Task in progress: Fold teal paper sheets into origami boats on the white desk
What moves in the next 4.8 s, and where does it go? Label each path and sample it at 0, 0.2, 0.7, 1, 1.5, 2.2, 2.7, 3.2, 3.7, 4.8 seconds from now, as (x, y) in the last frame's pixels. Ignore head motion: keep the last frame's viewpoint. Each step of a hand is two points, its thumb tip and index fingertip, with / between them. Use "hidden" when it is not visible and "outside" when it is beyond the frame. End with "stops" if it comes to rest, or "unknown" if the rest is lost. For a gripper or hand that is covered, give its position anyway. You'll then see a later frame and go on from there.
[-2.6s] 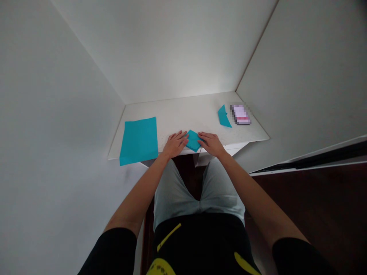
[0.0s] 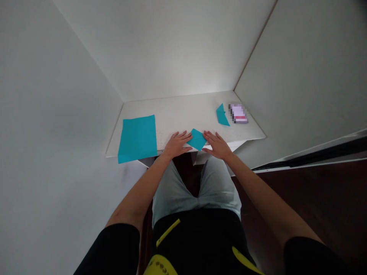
teal origami paper boat: (197, 140) (196, 142) (195, 137) (194, 139) (192, 140) (194, 137) (192, 130) (192, 132) (195, 135) (190, 134)
left hand: (191, 149)/(194, 138) (190, 142)/(190, 142) (187, 137)/(188, 134) (183, 141)/(190, 138) (188, 147)/(191, 138) (187, 140)/(187, 140) (187, 134)/(187, 135) (188, 135)/(187, 136) (192, 139)/(190, 139) (185, 134)/(187, 134)
right hand: (203, 147)/(201, 135) (205, 142)/(203, 141) (203, 135)/(200, 133) (204, 138)/(198, 137) (190, 146)/(189, 135) (204, 144)/(206, 133) (195, 134)/(194, 132) (196, 136)/(197, 133) (191, 138)/(192, 136) (195, 137)/(192, 137)

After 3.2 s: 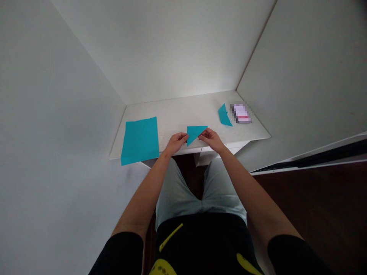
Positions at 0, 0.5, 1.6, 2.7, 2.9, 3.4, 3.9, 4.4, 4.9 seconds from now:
left hand: (190, 136)/(189, 137) (195, 140)/(192, 140) (187, 135)/(190, 135) (178, 127)/(179, 127) (176, 127)/(178, 129) (193, 144)/(192, 138) (195, 138)/(191, 130) (195, 141)/(191, 141) (200, 150)/(197, 137)
right hand: (198, 137)/(200, 134) (194, 139)/(195, 137) (197, 137)/(194, 138) (204, 126)/(205, 129) (207, 126)/(210, 129) (205, 129)/(207, 131) (198, 134)/(199, 136) (203, 128)/(204, 134) (200, 131)/(202, 128)

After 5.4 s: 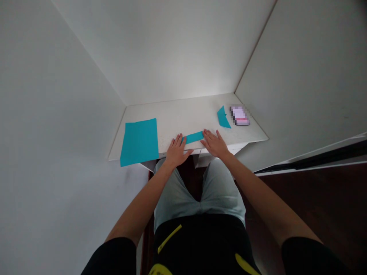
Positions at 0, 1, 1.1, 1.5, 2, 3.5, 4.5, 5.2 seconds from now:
teal origami paper boat: (194, 137) (237, 119) (244, 114) (229, 116) stops
teal paper sheet: (140, 141) (140, 141) (140, 141) (140, 141) (140, 141) (188, 131) (187, 135) (188, 135)
left hand: (191, 149)/(186, 136) (186, 146)/(180, 131) (186, 146)/(180, 132) (185, 145)/(180, 132) (187, 146)/(182, 132) (187, 145)/(189, 137) (189, 142)/(184, 130) (188, 140)/(185, 131)
right hand: (201, 141)/(200, 132) (246, 127)/(246, 127) (251, 123)/(251, 124) (234, 121)/(232, 124) (213, 130)/(212, 126) (200, 137)/(203, 125) (191, 133)/(192, 125) (194, 139)/(190, 131)

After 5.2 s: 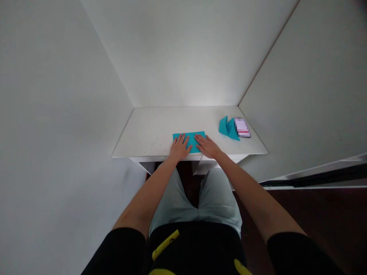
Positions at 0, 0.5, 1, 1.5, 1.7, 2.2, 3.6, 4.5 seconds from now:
teal paper sheet: (191, 141) (193, 145) (192, 143) (192, 143) (193, 143) (194, 143) (196, 142) (194, 150)
left hand: (191, 146)/(188, 137) (184, 145)/(183, 136) (190, 152)/(191, 139) (191, 152)/(192, 140) (191, 152)/(192, 140) (191, 156)/(191, 142) (197, 149)/(194, 142) (190, 146)/(197, 148)
right hand: (196, 146)/(193, 138) (203, 156)/(198, 147) (198, 143)/(199, 138) (195, 158)/(193, 147) (201, 151)/(200, 142) (199, 147)/(201, 140) (202, 145)/(202, 138) (201, 152)/(197, 144)

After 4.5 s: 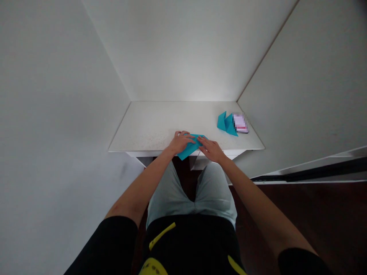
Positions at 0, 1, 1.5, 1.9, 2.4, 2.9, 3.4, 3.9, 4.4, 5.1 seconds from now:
left hand: (188, 141)/(195, 143) (184, 153)/(187, 147) (185, 144)/(185, 139) (190, 143)/(190, 139) (189, 149)/(193, 143) (175, 156)/(180, 145) (179, 137)/(178, 138) (178, 136)/(180, 135) (195, 150)/(193, 139) (191, 152)/(188, 139)
right hand: (199, 147)/(195, 139) (197, 148)/(198, 141) (198, 141)/(197, 134) (199, 140)/(197, 131) (190, 154)/(189, 144) (198, 155)/(199, 142) (206, 138)/(211, 140) (207, 137)/(206, 136) (201, 150)/(196, 138) (199, 154)/(205, 139)

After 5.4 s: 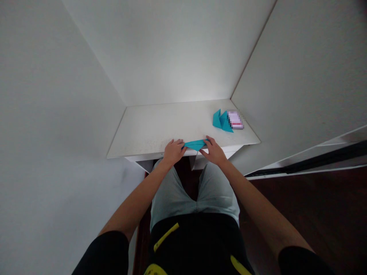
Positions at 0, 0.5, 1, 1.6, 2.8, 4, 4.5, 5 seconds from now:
teal paper sheet: (194, 145) (195, 144) (191, 138) (190, 140) (192, 141) stops
left hand: (186, 147)/(187, 145) (183, 147)/(186, 143) (182, 144)/(183, 140) (182, 143)/(183, 139) (182, 145)/(187, 140) (184, 147)/(187, 141) (184, 146)/(187, 141) (187, 155)/(185, 143)
right hand: (199, 149)/(201, 139) (205, 149)/(201, 145) (203, 144)/(202, 140) (192, 147)/(190, 138) (200, 137)/(205, 130) (200, 139)/(204, 134) (199, 145)/(200, 139) (205, 142)/(203, 142)

